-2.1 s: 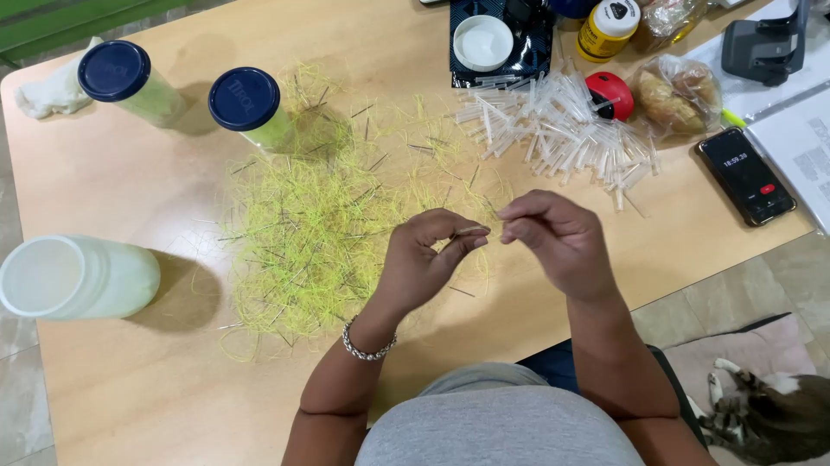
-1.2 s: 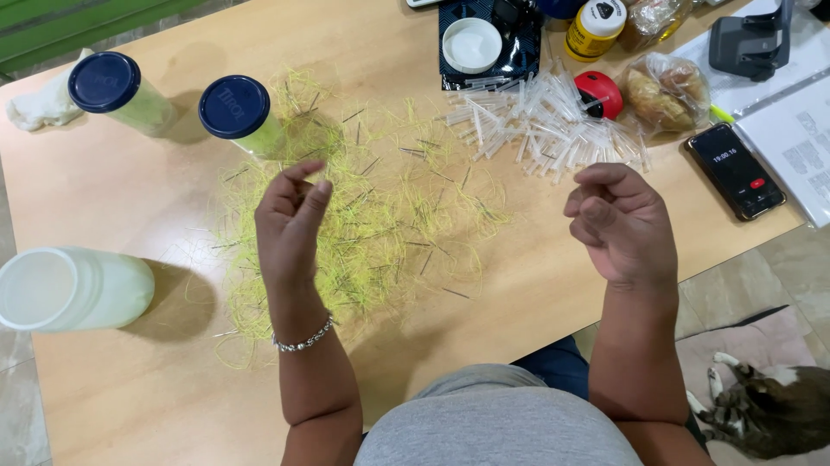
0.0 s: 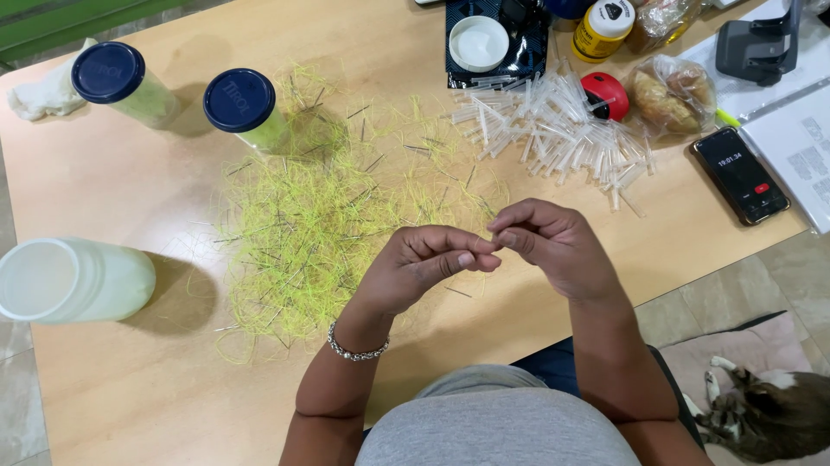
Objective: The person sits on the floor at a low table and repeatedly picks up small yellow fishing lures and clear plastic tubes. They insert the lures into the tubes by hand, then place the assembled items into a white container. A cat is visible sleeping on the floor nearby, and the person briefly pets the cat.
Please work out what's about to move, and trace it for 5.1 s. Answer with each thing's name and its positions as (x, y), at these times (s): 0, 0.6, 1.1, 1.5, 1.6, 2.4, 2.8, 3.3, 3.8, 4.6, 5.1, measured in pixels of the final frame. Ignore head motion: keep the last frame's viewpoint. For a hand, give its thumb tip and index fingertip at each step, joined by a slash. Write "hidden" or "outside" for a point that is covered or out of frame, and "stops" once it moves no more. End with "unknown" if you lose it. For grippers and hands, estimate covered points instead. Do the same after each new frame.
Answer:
yellow-threaded lure with metal needle: (494, 246) (467, 236) (445, 204) (427, 239) (435, 248) (471, 296) (466, 296) (421, 238) (478, 299) (475, 290) (455, 271)
left hand: (474, 258)/(490, 245) (457, 234)/(463, 205) (430, 202)/(450, 191) (425, 241)/(425, 210) (436, 254)/(438, 224) (466, 310)/(474, 271) (452, 300)/(480, 291) (411, 236)/(415, 215) (473, 312)/(485, 287) (464, 297)/(489, 293) (455, 278)/(459, 246)
right hand: (500, 233)/(494, 224) (482, 254)/(473, 250) (681, 317)/(708, 299) (729, 298)/(725, 301) (591, 278)/(594, 272) (488, 288)/(479, 281) (480, 305)/(466, 313) (750, 341)/(767, 354) (498, 285)/(486, 275) (491, 312)/(476, 325) (575, 317)/(561, 304)

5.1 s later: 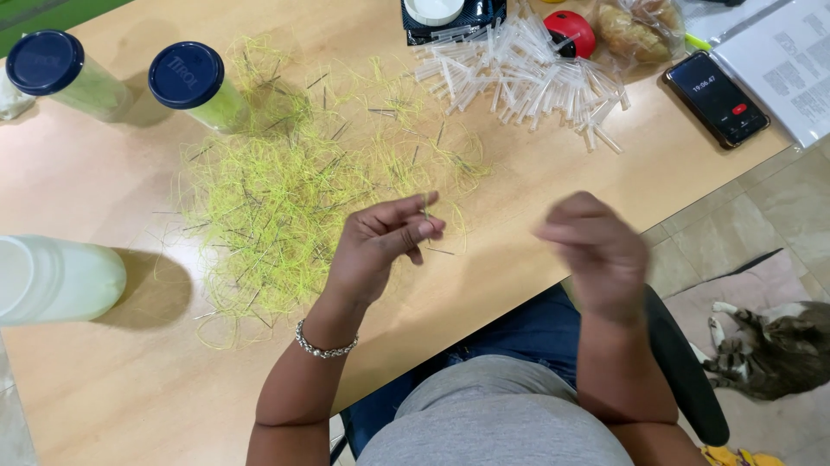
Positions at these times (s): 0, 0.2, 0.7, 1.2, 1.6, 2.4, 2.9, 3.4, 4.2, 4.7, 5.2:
yellow-threaded lure with metal needle: (427, 217) (452, 242) (439, 230) (464, 232) (457, 246) (460, 234) (454, 225) (456, 268) (519, 238) (494, 236) (526, 221)
left hand: (429, 228)/(431, 196) (455, 258)/(463, 228) (445, 251)/(444, 214) (451, 246)/(476, 235) (456, 257)/(462, 238) (464, 244)/(448, 215) (458, 234)/(440, 213) (465, 280)/(463, 232) (516, 244)/(516, 237) (506, 240)/(505, 238) (526, 225)/(527, 224)
right hand: (552, 245)/(537, 232) (470, 226)/(455, 214) (465, 235)/(452, 230) (483, 246)/(474, 254) (481, 252)/(475, 209) (491, 238)/(494, 234) (476, 236)/(472, 239) (473, 275)/(463, 260) (531, 234)/(526, 240) (501, 262)/(506, 213) (532, 219)/(528, 204)

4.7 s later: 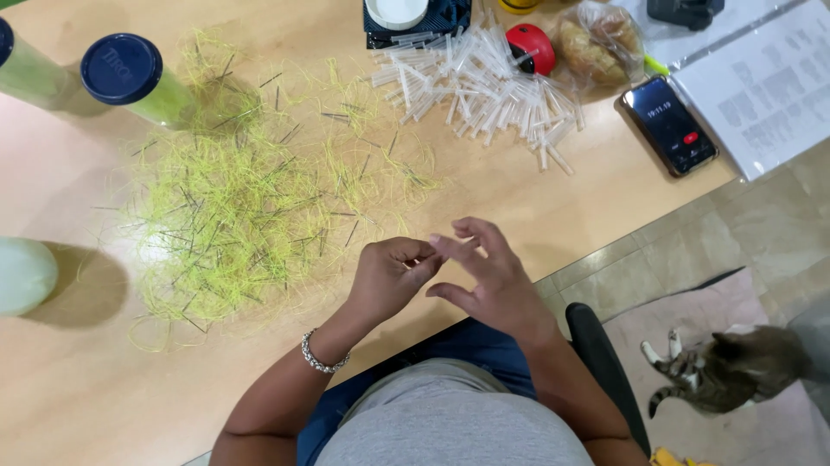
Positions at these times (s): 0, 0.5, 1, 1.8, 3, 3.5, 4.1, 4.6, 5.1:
yellow-threaded lure with metal needle: (429, 254) (461, 242) (474, 213) (467, 132) (338, 240) (324, 257) (312, 241) (297, 241) (289, 246)
clear plastic tube: hidden hidden hidden hidden (328, 245) (317, 258) (308, 244) (295, 243) (288, 246)
left hand: (441, 259)/(441, 256) (462, 245)/(464, 243) (474, 216)/(470, 215) (411, 85)/(395, 91) (316, 254)/(329, 232) (339, 259)/(333, 249) (299, 242)/(310, 232) (289, 244)/(288, 239) (278, 246)/(277, 249)
right hand: (430, 282)/(433, 235) (466, 240)/(460, 226) (482, 207)/(479, 211) (472, 127)/(471, 133) (343, 233)/(348, 232) (326, 250)/(336, 251) (318, 233)/(326, 233) (302, 233)/(308, 234) (294, 243)/(290, 238)

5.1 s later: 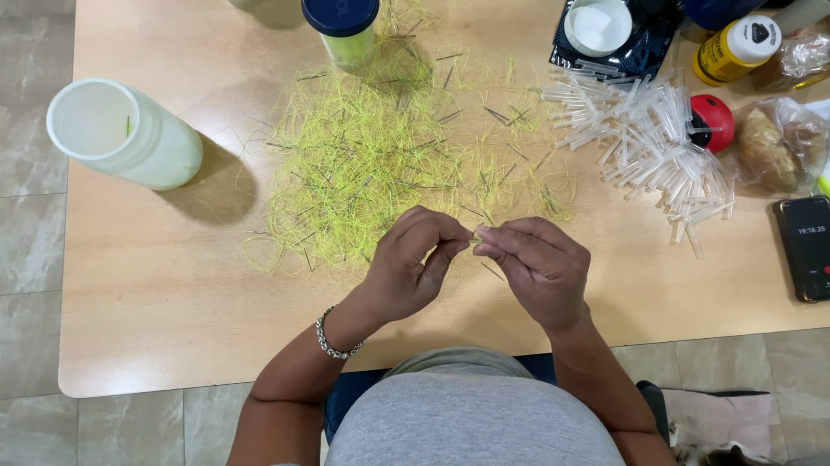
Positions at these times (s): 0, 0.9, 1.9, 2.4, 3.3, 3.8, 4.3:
yellow-threaded lure with metal needle: (475, 241) (484, 228) (477, 213) (98, 96) hidden hidden hidden
clear plastic tube: (473, 241) (484, 228) (477, 213) (98, 96) hidden hidden hidden
yellow-threaded lure with metal needle: hidden hidden hidden hidden (391, 150) (464, 192) (325, 128)
left hand: (463, 237)/(465, 240) (476, 233)/(483, 221) (458, 223)/(467, 207) (90, 131)/(87, 87) (386, 149)/(386, 142) (451, 194)/(454, 187) (318, 116)/(318, 123)
right hand: (478, 239)/(478, 234) (494, 233)/(494, 228) (496, 221)/(494, 215) (508, 220)/(504, 215) (481, 232)/(479, 228) (491, 192)/(484, 189) (734, 189)/(717, 191)

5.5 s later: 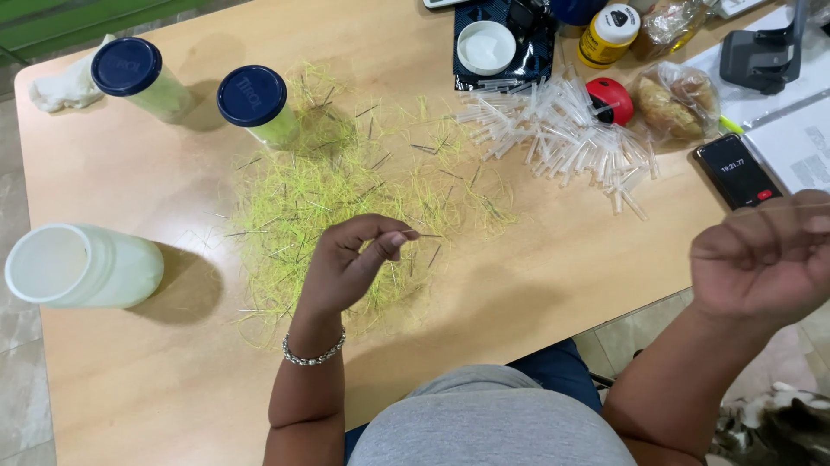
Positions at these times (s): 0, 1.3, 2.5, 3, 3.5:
yellow-threaded lure with metal needle: (428, 236) (447, 240) (434, 231) (401, 193) (384, 203)
left hand: (403, 235)/(414, 239) (439, 248)/(450, 240) (432, 234)/(431, 208) (390, 194)/(403, 185) (382, 206)/(380, 182)
right hand: (823, 230)/(821, 239) (456, 233)/(452, 234) (442, 239)/(436, 238) (648, 262)/(619, 273) (793, 247)/(742, 246)

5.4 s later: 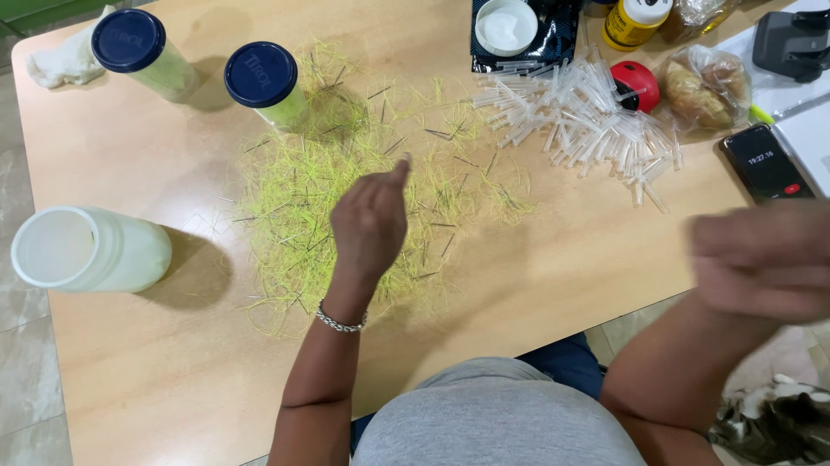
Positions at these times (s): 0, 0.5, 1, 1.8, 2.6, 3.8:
yellow-threaded lure with metal needle: (405, 173) (463, 233) (467, 251) (438, 221) (459, 236) (467, 230)
left hand: (400, 174)/(408, 164) (464, 251)/(470, 218) (459, 268)/(473, 244) (445, 229)/(443, 201) (459, 250)/(467, 220) (466, 242)/(476, 221)
right hand: (796, 270)/(815, 242) (494, 224)/(480, 217) (485, 217)/(482, 223) (466, 259)/(456, 268) (505, 228)/(490, 220) (482, 261)/(473, 268)

